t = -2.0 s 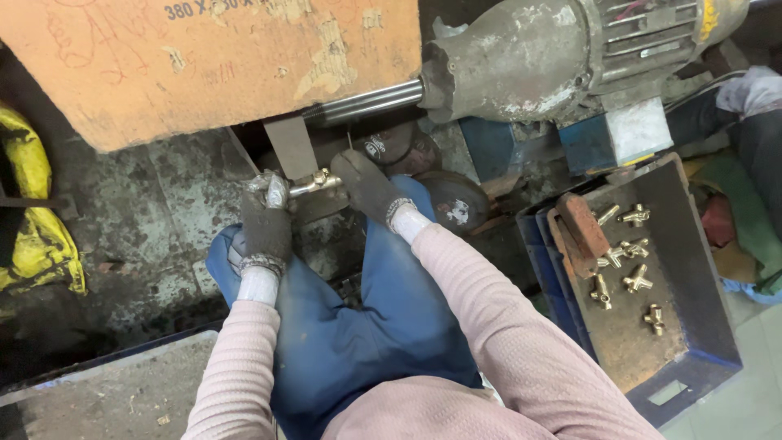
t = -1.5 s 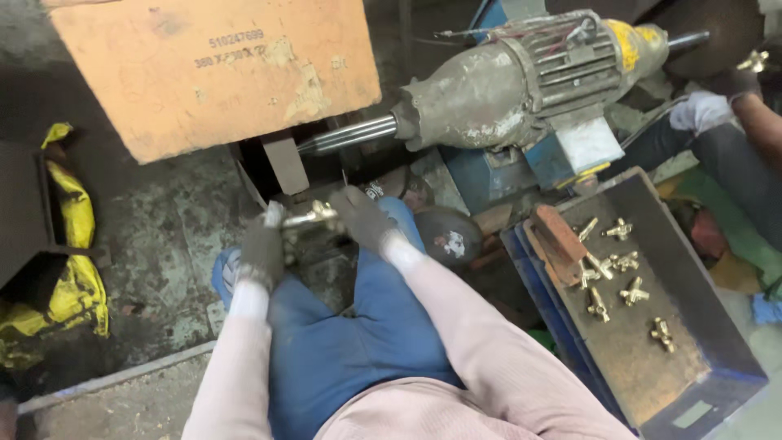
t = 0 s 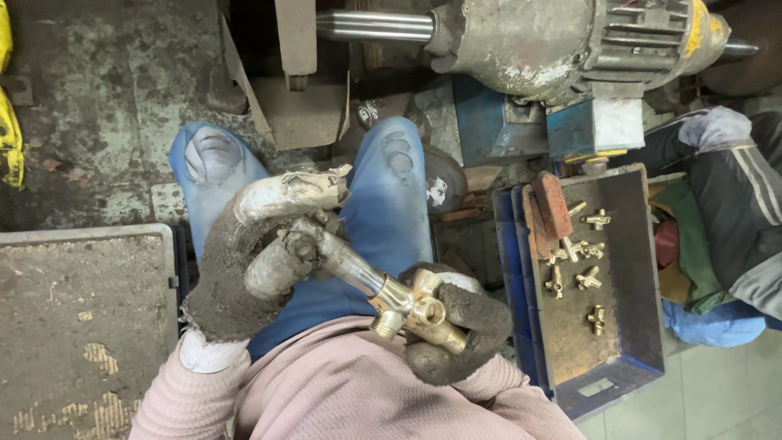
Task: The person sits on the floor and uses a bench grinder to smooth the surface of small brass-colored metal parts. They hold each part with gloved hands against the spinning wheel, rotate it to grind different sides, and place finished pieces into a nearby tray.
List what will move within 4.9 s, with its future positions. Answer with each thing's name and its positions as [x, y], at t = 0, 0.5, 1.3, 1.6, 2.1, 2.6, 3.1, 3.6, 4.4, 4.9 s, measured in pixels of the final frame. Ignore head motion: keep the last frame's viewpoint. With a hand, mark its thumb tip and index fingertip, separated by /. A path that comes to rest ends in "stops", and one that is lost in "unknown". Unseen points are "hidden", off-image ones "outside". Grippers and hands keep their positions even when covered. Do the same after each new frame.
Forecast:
brass cross-shaped valve fitting: [413, 310] [428, 310] [421, 289] [414, 273] [651, 220] [651, 195] [651, 171] hidden hidden hidden
short steel holder rod: [340, 258] [335, 275] [327, 269] [344, 254] [339, 225] [334, 199] [330, 176] [364, 200] [332, 170] [340, 180]
left hand: [303, 245]/[328, 195] [292, 276]/[304, 220] [302, 269]/[301, 221] [331, 214]/[345, 198] [367, 189]/[377, 187] [355, 183]/[363, 177] [351, 191]/[358, 179] [333, 189]/[335, 156] [295, 149]/[307, 162] [314, 155]/[322, 166]
right hand: [406, 344]/[416, 286] [434, 332]/[432, 287] [436, 323]/[442, 253] [430, 300]/[440, 241] [646, 217]/[661, 221] [618, 195]/[628, 196] [606, 206]/[701, 219] [341, 218]/[335, 168] [321, 184]/[322, 183] [336, 190]/[336, 167]

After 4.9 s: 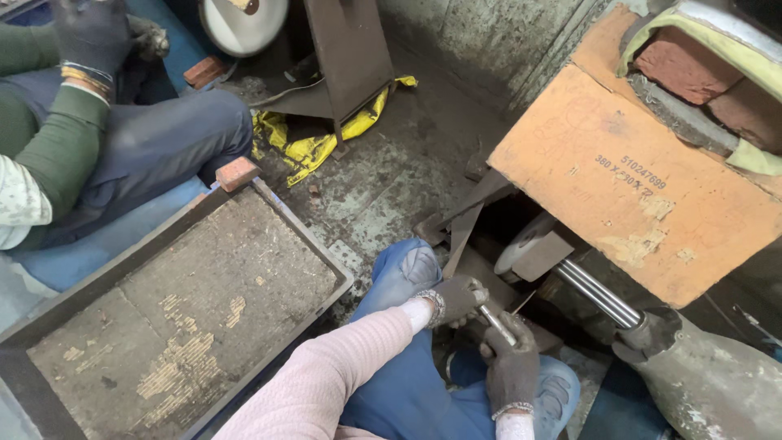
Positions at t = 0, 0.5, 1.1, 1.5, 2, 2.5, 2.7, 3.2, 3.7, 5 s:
short steel holder rod: [496, 325] [503, 316] [506, 315] stops
right hand: [490, 329]/[499, 314] [504, 320]/[501, 315] [506, 320]/[504, 316] stops

